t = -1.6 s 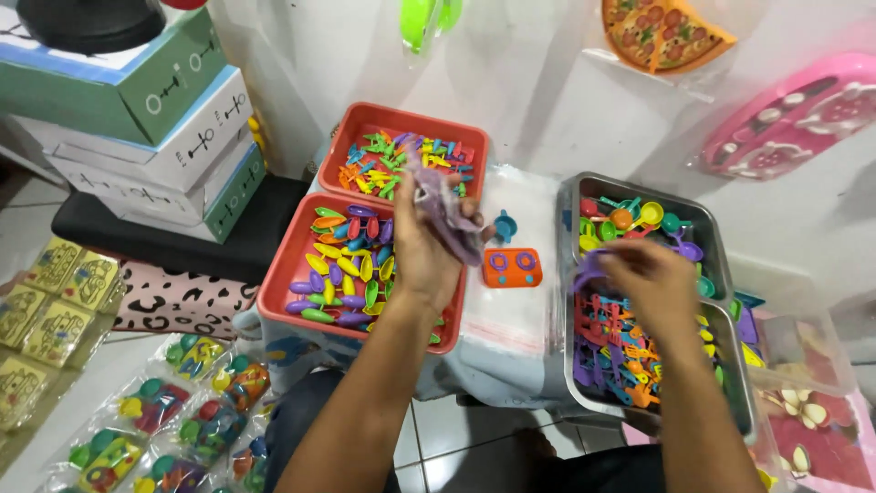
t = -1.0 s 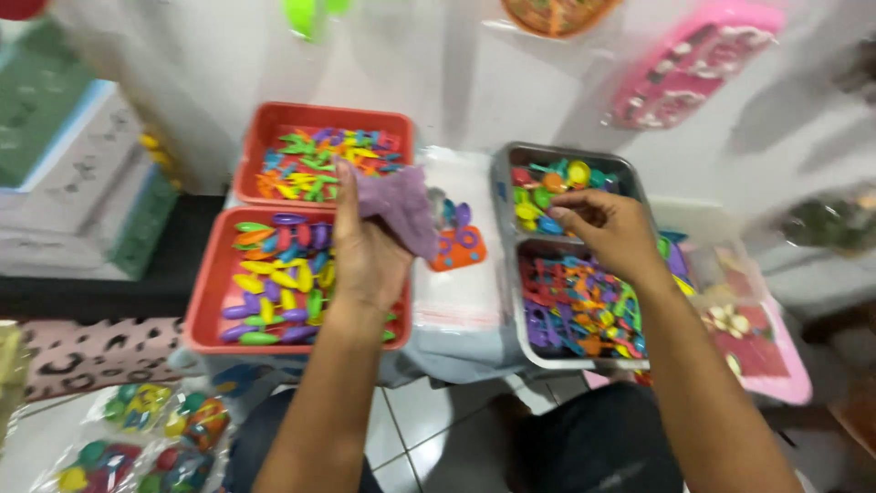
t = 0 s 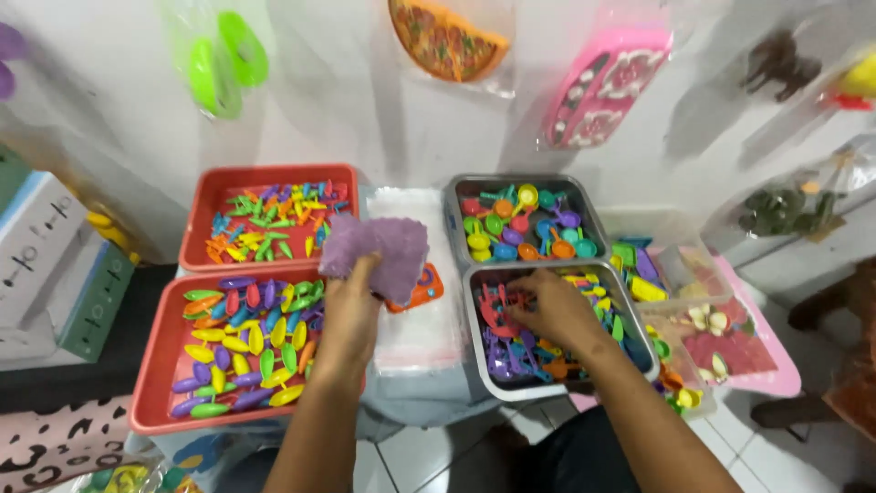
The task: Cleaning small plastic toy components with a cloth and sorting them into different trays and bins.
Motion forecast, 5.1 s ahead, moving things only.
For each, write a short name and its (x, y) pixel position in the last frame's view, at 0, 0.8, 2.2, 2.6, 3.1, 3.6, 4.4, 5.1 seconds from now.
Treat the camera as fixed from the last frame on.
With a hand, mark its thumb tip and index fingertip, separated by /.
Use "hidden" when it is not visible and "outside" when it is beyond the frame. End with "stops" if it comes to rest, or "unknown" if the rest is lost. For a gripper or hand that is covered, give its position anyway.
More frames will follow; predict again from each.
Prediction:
purple cleaning cloth: (376, 252) (391, 256) (455, 291) (459, 311) (460, 317) (455, 316) (449, 307) (426, 291)
red toy utensil set: (498, 310) (508, 309) (493, 295) (491, 303) (487, 306) (479, 283) (471, 274) (456, 267)
left hand: (376, 252)/(366, 243) (391, 259)/(382, 247) (443, 314)/(454, 305) (465, 304)/(462, 310) (461, 308)/(460, 310) (458, 317)/(459, 302) (445, 300)/(446, 294) (419, 279)/(427, 277)
right hand: (511, 314)/(512, 296) (511, 304)/(511, 292) (486, 276)/(484, 263) (477, 284)/(480, 264) (473, 298)/(463, 289) (486, 282)/(483, 266) (474, 291)/(481, 281) (482, 289)/(479, 277)

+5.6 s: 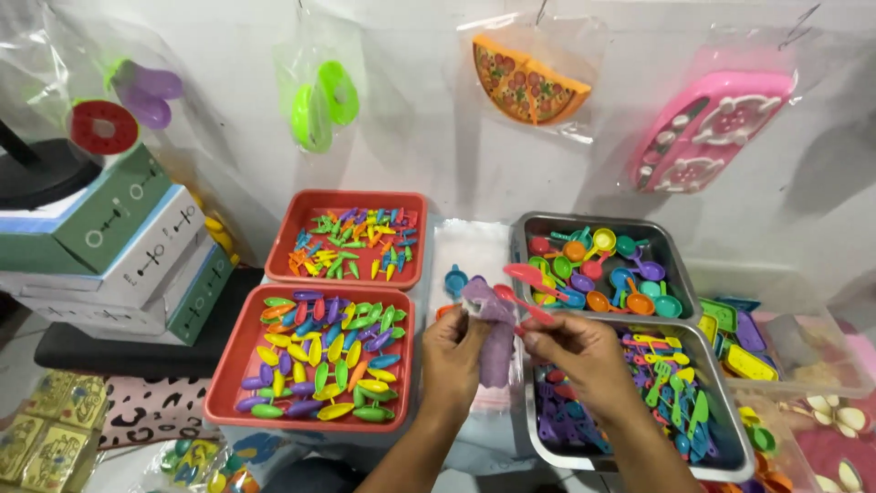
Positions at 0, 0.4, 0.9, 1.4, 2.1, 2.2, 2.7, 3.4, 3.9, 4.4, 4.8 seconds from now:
purple cleaning cloth: (493, 329) (485, 310) (501, 332) (519, 351) (517, 355) (520, 353) (507, 348) (439, 298) (447, 314) (518, 369) (599, 300)
red toy utensil set: (527, 293) (533, 302) (530, 305) (553, 342) (557, 334) (552, 330) (540, 337) (548, 301) (502, 307) (457, 314) (457, 314)
left hand: (489, 320)/(496, 313) (471, 315)/(495, 314) (500, 333)/(503, 314) (517, 351)/(512, 365) (524, 349)/(519, 345) (525, 348)/(522, 335) (515, 338)/(513, 327) (416, 290)/(444, 280) (446, 302)/(444, 294) (499, 376)/(503, 352) (370, 290)/(363, 268)
right hand: (533, 343)/(528, 329) (520, 342)/(519, 328) (513, 342)/(520, 324) (544, 331)/(541, 327) (566, 305)/(562, 303) (557, 308)/(554, 303) (537, 327)/(542, 319) (561, 304)/(563, 291) (502, 336)/(509, 290) (526, 370)/(518, 339) (623, 290)/(618, 277)

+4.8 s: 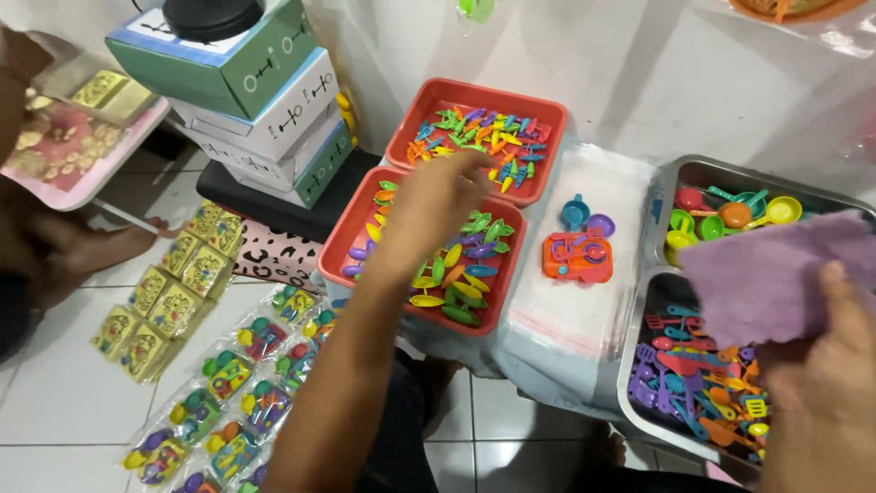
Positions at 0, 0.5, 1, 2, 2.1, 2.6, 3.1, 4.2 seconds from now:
purple cleaning cloth: (780, 278) (770, 285) (748, 280) (663, 302) (674, 309) (663, 313) (667, 300) (675, 300)
small green toy vegetable pair: hidden hidden (476, 106) hidden hidden hidden (630, 271) (649, 277)
left hand: (494, 193)/(491, 168) (448, 168)/(448, 151) (471, 125)/(481, 107) (641, 298)/(654, 280) (634, 299)/(648, 292) (628, 297)/(647, 278) (627, 302)/(637, 270) (636, 300)/(663, 270)
right hand: (831, 275)/(825, 256) (811, 286)/(814, 264) (781, 275)/(784, 256) (675, 309)/(675, 278) (670, 315)/(680, 291) (679, 304)/(683, 281) (699, 290)/(700, 275) (667, 296)/(689, 270)

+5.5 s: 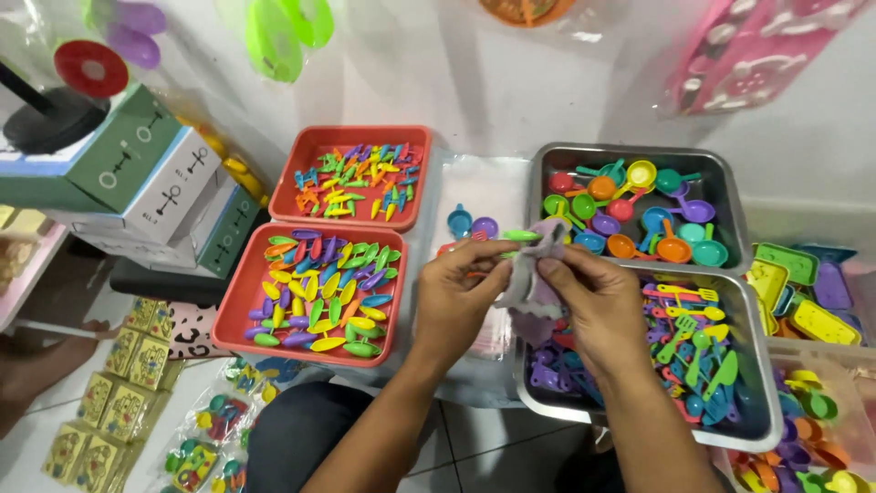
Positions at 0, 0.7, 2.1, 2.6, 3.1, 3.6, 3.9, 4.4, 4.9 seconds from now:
purple cleaning cloth: (537, 278) (611, 255) (595, 257) (547, 247) (550, 290) (548, 295) (561, 286) (557, 308) (568, 291)
small green toy vegetable pair: (519, 241) (473, 217) (486, 212) stops
large green toy vegetable pair: hidden hidden (342, 257) (525, 245) (520, 267) (517, 280) (520, 277) (517, 285) (516, 275)
left hand: (515, 266)/(520, 246) (463, 234)/(469, 222) (337, 264)/(332, 267) (531, 274)/(518, 234) (510, 296)/(515, 246) (519, 300)/(515, 286) (519, 311)/(523, 266) (518, 309)/(523, 276) (513, 301)/(513, 275)
right hand: (543, 267)/(542, 251) (687, 225)/(646, 220) (617, 248)/(622, 232) (614, 270)/(556, 237) (555, 283)/(550, 263) (549, 290)/(555, 292) (561, 288)/(556, 271) (549, 307)/(547, 283) (593, 263)/(571, 271)

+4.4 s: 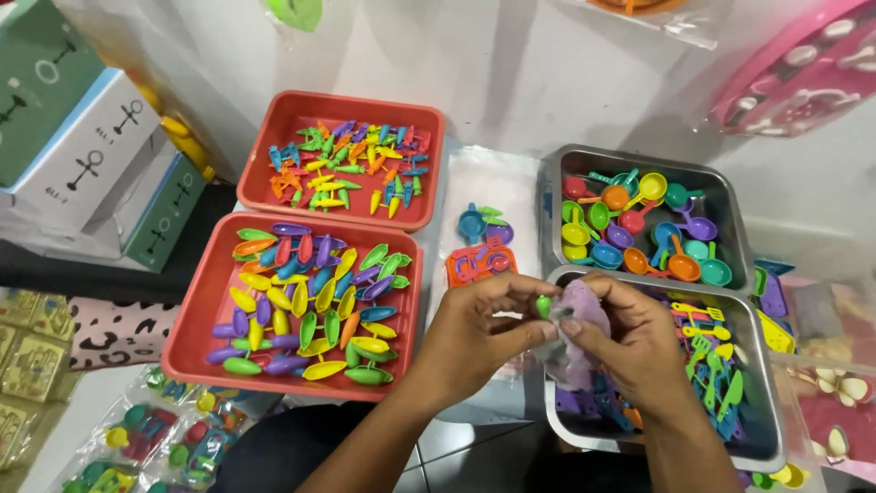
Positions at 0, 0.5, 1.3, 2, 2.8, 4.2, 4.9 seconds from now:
purple cleaning cloth: (575, 331) (582, 311) (563, 294) (569, 271) (572, 300) (631, 205) (540, 174)
large green toy vegetable pair: (547, 307) (550, 296) (540, 263) (538, 261) (556, 268) (506, 222) (506, 222)
left hand: (550, 336)/(557, 298) (548, 327)/(548, 297) (531, 287)/(536, 273) (518, 309)/(531, 283) (545, 299)/(548, 276) (486, 286)/(491, 257) (474, 307)/(466, 301)
right hand: (566, 329)/(565, 303) (615, 285)/(584, 290) (559, 296)/(559, 271) (561, 280)/(558, 263) (590, 288)/(570, 290) (655, 191)/(659, 191) (537, 216)/(527, 200)

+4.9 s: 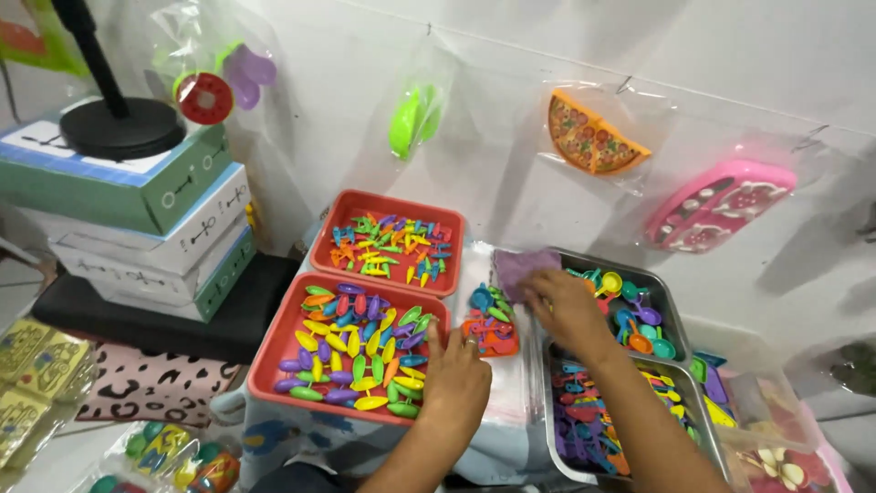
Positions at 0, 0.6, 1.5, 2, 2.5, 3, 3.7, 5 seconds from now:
orange toy stove: (490, 338) (490, 338) (490, 338) (490, 338) (493, 317) stops
clear plastic bag: hidden (500, 357) (492, 356) (495, 351) (500, 403) (573, 443) (533, 399) (467, 354)
left hand: (478, 369)/(470, 366) (467, 373)/(465, 373) (464, 383)/(476, 355) (491, 360)/(487, 357) (452, 375)/(459, 365) (471, 315)/(482, 273) (530, 372)/(531, 365) (458, 339)/(466, 335)
right hand: (526, 299)/(518, 288) (526, 312)/(528, 299) (500, 376)/(505, 376) (491, 351)/(490, 333) (490, 336)/(489, 310) (532, 384)/(534, 371) (534, 388)/(552, 344) (513, 339)/(517, 284)

